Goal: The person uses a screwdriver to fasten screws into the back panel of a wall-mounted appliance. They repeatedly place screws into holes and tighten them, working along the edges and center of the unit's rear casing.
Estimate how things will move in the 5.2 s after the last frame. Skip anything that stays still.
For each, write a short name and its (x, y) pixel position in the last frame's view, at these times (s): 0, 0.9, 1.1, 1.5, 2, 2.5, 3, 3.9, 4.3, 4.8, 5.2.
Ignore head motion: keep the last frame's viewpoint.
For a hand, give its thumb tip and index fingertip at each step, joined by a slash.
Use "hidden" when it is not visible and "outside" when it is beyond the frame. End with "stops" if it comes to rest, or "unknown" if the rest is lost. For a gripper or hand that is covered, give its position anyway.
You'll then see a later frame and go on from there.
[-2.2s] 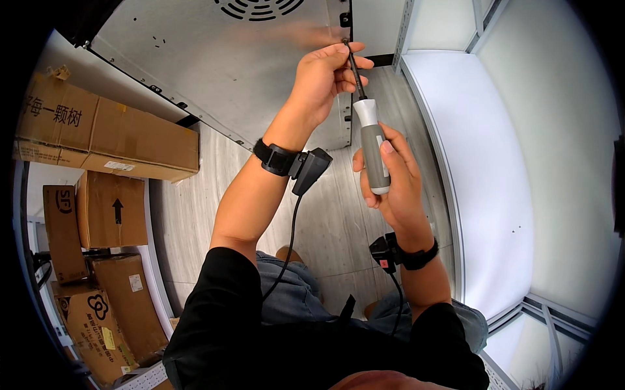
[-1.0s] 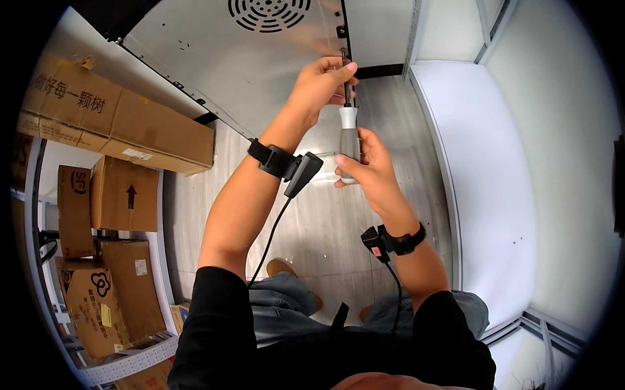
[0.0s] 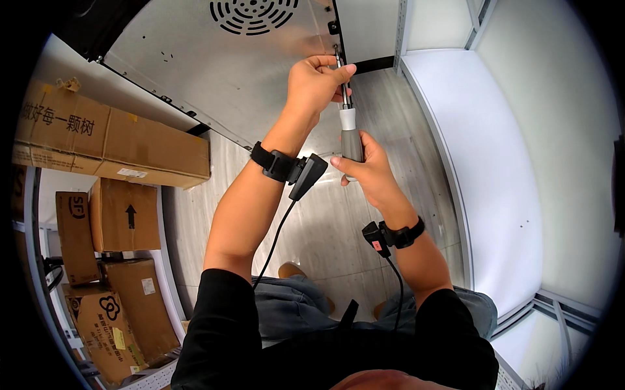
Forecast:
gray-handled screwdriver: (348, 119) (352, 117) (352, 121) (365, 127) (423, 132) (493, 198) (498, 241) (464, 163) (384, 137) stops
small metal screw: (336, 47) (326, 53) (323, 62) (310, 78) (505, 97) (524, 170) (521, 212) (533, 225) stops
left hand: (351, 67)/(336, 63) (348, 64)/(341, 63) (348, 67)/(339, 64) (350, 55)/(352, 64) (404, 62)/(407, 65) (494, 155)/(496, 153) (505, 205)/(505, 203) (467, 111)/(470, 110) (364, 76)/(370, 73) (364, 84)/(372, 81) (366, 84)/(375, 83)
right hand: (337, 157)/(340, 139) (353, 147)/(350, 131) (353, 148)/(351, 134) (370, 156)/(364, 142) (434, 148)/(422, 141) (492, 213)/(488, 209) (493, 249)/(490, 247) (462, 180)/(459, 175) (394, 163)/(385, 151) (394, 159)/(385, 154) (397, 159)/(385, 154)

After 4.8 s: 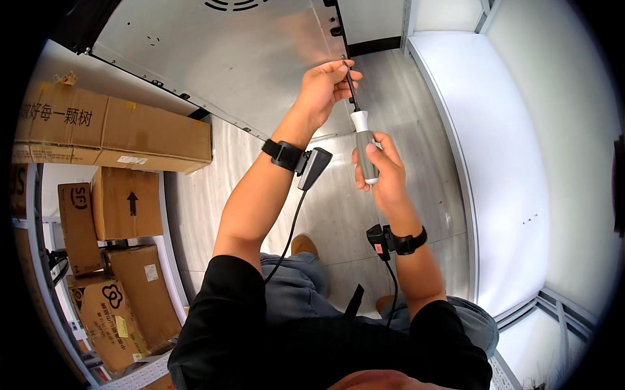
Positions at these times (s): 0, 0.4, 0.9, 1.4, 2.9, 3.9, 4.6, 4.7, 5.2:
gray-handled screwdriver: (359, 121) (362, 122) (364, 121) (367, 121) (366, 124) (366, 124) (364, 125) (365, 125) (370, 131)
small metal screw: (344, 57) (347, 60) (350, 57) (354, 57) (363, 60) (364, 60) (366, 62) (368, 62) (378, 68)
left hand: (343, 67)/(352, 64) (346, 67)/(355, 66) (359, 68)/(359, 70) (357, 67)/(360, 66) (363, 71)/(366, 70) (366, 70)/(366, 70) (351, 60)/(362, 67) (351, 59)/(363, 66) (355, 60)/(367, 68)
right hand: (371, 145)/(363, 139) (374, 145)/(364, 139) (362, 148)/(371, 135) (383, 143)/(368, 132) (382, 145)/(366, 132) (362, 154)/(371, 132) (367, 158)/(369, 138) (370, 156)/(370, 139) (378, 160)/(375, 143)

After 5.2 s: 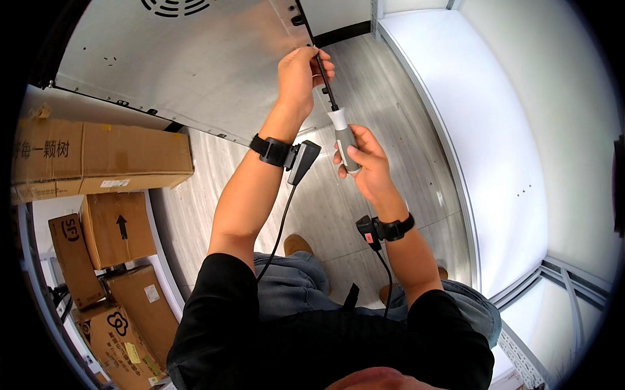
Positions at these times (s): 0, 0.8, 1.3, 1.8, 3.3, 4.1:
gray-handled screwdriver: (338, 118) (405, 162) (431, 178) (435, 179) (366, 126) (373, 123)
small metal screw: (315, 50) (436, 88) (465, 127) (468, 124) (543, 219) (543, 219)
left hand: (312, 48)/(326, 55) (409, 101)/(412, 105) (446, 131)/(449, 133) (445, 133)/(445, 132) (351, 78)/(363, 77) (358, 74)/(368, 74)
right hand: (350, 147)/(345, 129) (407, 184)/(404, 172) (426, 197)/(425, 186) (430, 197)/(429, 187) (376, 148)/(369, 138) (386, 142)/(374, 137)

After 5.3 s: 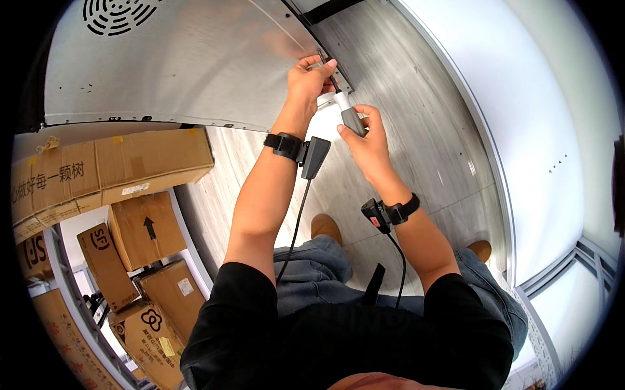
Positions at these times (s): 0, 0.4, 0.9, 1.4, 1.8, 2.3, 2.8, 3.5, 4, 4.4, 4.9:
gray-handled screwdriver: (342, 100) (338, 103) (341, 101) (338, 100) (336, 102) (340, 101) (339, 102) (345, 110) (385, 120) (410, 174) (419, 156)
small metal screw: (318, 51) (316, 52) (313, 51) (311, 50) (309, 51) (309, 51) (306, 51) (311, 65) (365, 66) (426, 108) (452, 81)
left hand: (335, 61)/(324, 59) (329, 64)/(321, 60) (331, 61)/(319, 60) (325, 58)/(317, 58) (318, 59)/(317, 60) (324, 58)/(318, 61) (307, 55)/(315, 56) (307, 65)/(316, 61) (361, 60)/(366, 63) (421, 110)/(423, 106) (448, 81)/(448, 76)
right hand: (341, 127)/(352, 112) (343, 119)/(338, 115) (334, 124)/(341, 117) (346, 123)/(345, 114) (345, 121)/(342, 118) (340, 128)/(351, 112) (353, 124)/(351, 113) (357, 132)/(355, 117) (393, 134)/(388, 126) (406, 190)/(405, 176) (416, 172)/(410, 159)

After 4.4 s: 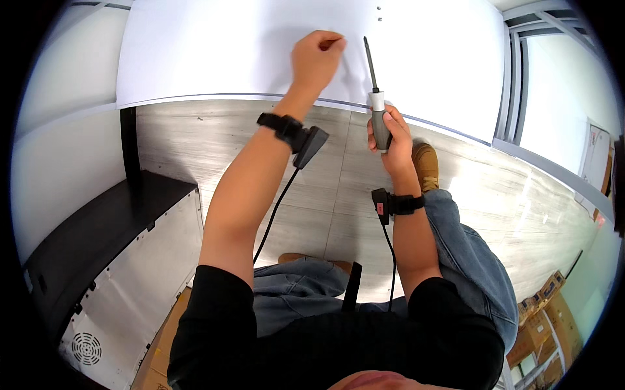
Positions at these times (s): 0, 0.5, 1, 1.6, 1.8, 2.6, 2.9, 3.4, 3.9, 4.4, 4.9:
gray-handled screwdriver: (377, 99) (370, 82) (293, 118) (211, 251) (207, 259) (204, 259) (211, 252) (208, 261) (215, 256) (214, 258) (212, 261)
small metal screw: (344, 39) (344, 13) (336, 36) stops
left hand: (342, 41)/(341, 40) (340, 15)/(338, 12) (255, 61)/(259, 60) (173, 245)/(173, 234) (171, 252)/(170, 241) (169, 253)/(170, 245) (174, 246)/(176, 246) (175, 251)/(177, 248) stops
right hand: (387, 112)/(374, 107) (379, 94)/(365, 92) (305, 125)/(297, 127) (224, 255)/(227, 251) (219, 262)/(223, 258) (215, 261)/(220, 260) (226, 263)/(225, 252) (218, 261)/(222, 267) (231, 273)/(230, 259) (232, 268)/(229, 260) (226, 261)/(228, 264)

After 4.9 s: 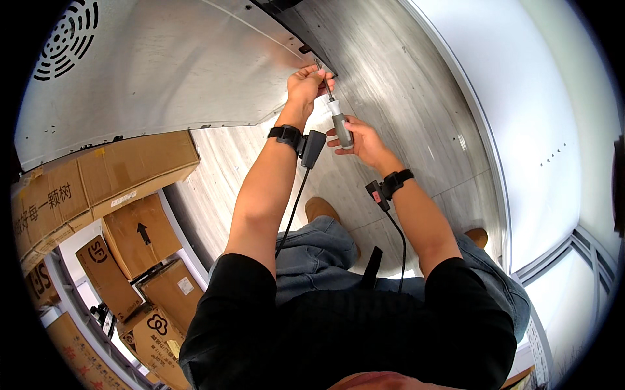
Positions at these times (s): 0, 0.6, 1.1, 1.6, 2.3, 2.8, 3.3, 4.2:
gray-handled screwdriver: (334, 107) (338, 107) (335, 108) (348, 111) (478, 159) (497, 202) (490, 180) (350, 118)
small metal screw: (316, 59) (316, 62) (316, 63) (331, 61) (513, 113) (533, 169) (534, 172) (536, 178)
left hand: (323, 70)/(321, 69) (325, 70)/(321, 68) (314, 65)/(320, 66) (326, 63)/(333, 60) (505, 104)/(504, 108) (530, 165)/(530, 163) (517, 139)/(514, 140) (330, 82)/(336, 82)
right hand: (345, 123)/(336, 121) (340, 129)/(339, 120) (337, 134)/(339, 123) (348, 134)/(349, 126) (473, 174)/(470, 165) (488, 211)/(487, 200) (481, 191)/(480, 180) (356, 132)/(353, 135)

